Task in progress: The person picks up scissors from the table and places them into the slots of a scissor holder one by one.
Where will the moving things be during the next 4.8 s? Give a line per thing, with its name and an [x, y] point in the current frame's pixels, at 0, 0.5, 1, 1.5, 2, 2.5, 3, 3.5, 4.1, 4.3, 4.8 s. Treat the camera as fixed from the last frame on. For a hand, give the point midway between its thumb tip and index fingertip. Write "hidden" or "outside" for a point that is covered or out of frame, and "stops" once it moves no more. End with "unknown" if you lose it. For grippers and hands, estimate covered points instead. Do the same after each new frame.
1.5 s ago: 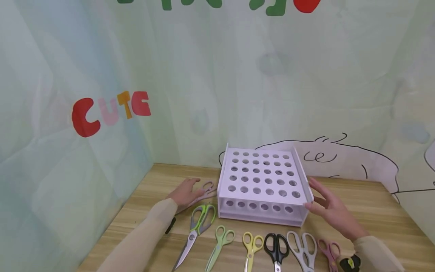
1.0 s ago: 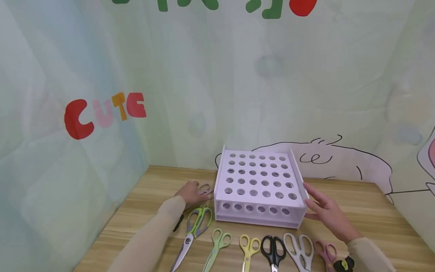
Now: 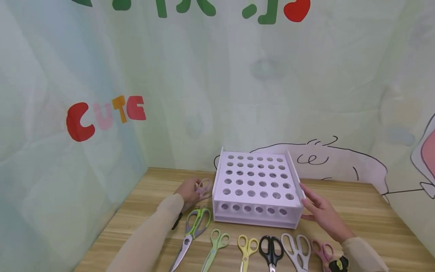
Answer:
dusty mauve scissors: [198, 193] [195, 189] [198, 166] [214, 148] [223, 147] [228, 157] [230, 161] stops
left hand: [193, 191] [193, 183] [194, 156] [204, 138] [212, 141] [218, 150] [221, 156] [220, 153] [204, 161] [201, 170] [193, 203]

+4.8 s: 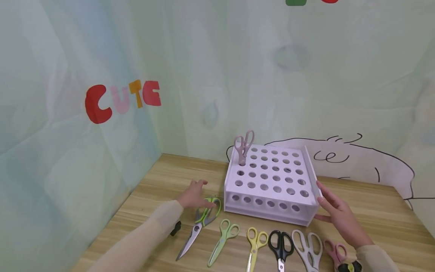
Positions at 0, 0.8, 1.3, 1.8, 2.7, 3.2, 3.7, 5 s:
green and gray kitchen shears: [198, 225] [199, 225] [198, 223] [201, 212] [209, 172] [219, 157] [233, 146] [242, 157]
left hand: [204, 192] [200, 211] [201, 208] [200, 192] [205, 152] [213, 137] [223, 128] [235, 150]

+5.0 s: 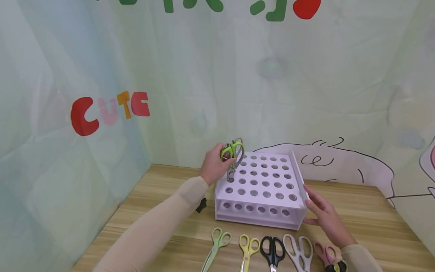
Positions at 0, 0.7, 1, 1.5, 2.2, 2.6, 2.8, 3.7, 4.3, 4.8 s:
left hand: [224, 157] [225, 168] [226, 168] [224, 166] [208, 167] [205, 187] [204, 197] [212, 234] stops

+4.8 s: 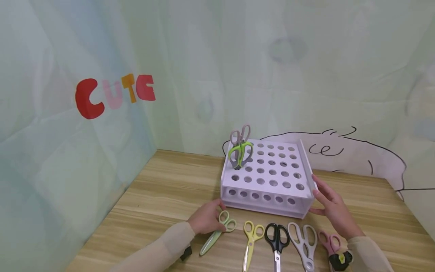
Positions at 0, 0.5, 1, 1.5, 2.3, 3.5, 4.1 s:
pale green scissors: [217, 231] [220, 225] [219, 209] [224, 188] [233, 159] [237, 168] [235, 174]
left hand: [218, 220] [219, 212] [218, 196] [219, 173] [219, 145] [226, 160] [225, 169]

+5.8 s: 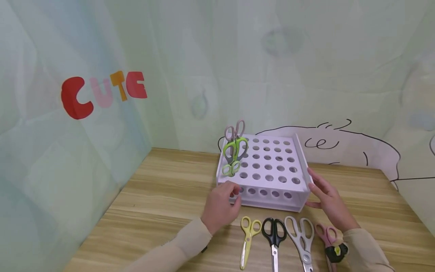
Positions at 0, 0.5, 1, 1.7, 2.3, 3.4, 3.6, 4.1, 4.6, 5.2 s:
yellow scissors: [248, 239] [248, 239] [249, 239] [243, 235] [248, 208] [253, 165] [256, 162] [258, 159] [259, 163] [259, 168]
left hand: [231, 194] [242, 214] [241, 227] [240, 220] [244, 192] [245, 150] [247, 148] [249, 148] [250, 156] [251, 165]

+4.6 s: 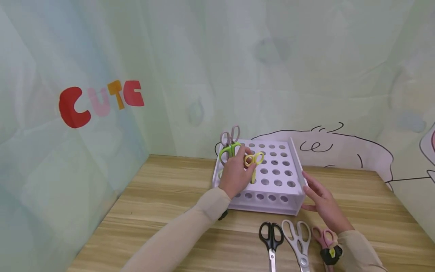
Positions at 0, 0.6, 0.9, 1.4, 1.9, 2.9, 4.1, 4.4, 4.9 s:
yellow scissors: [254, 167] [255, 172] [254, 174] stops
left hand: [246, 159] [247, 168] [247, 171] [246, 174] [247, 166] [219, 167] [218, 173] stops
right hand: [294, 176] [294, 176] [294, 176] [294, 176] [294, 176] [294, 175] [299, 194] [315, 219] [315, 237]

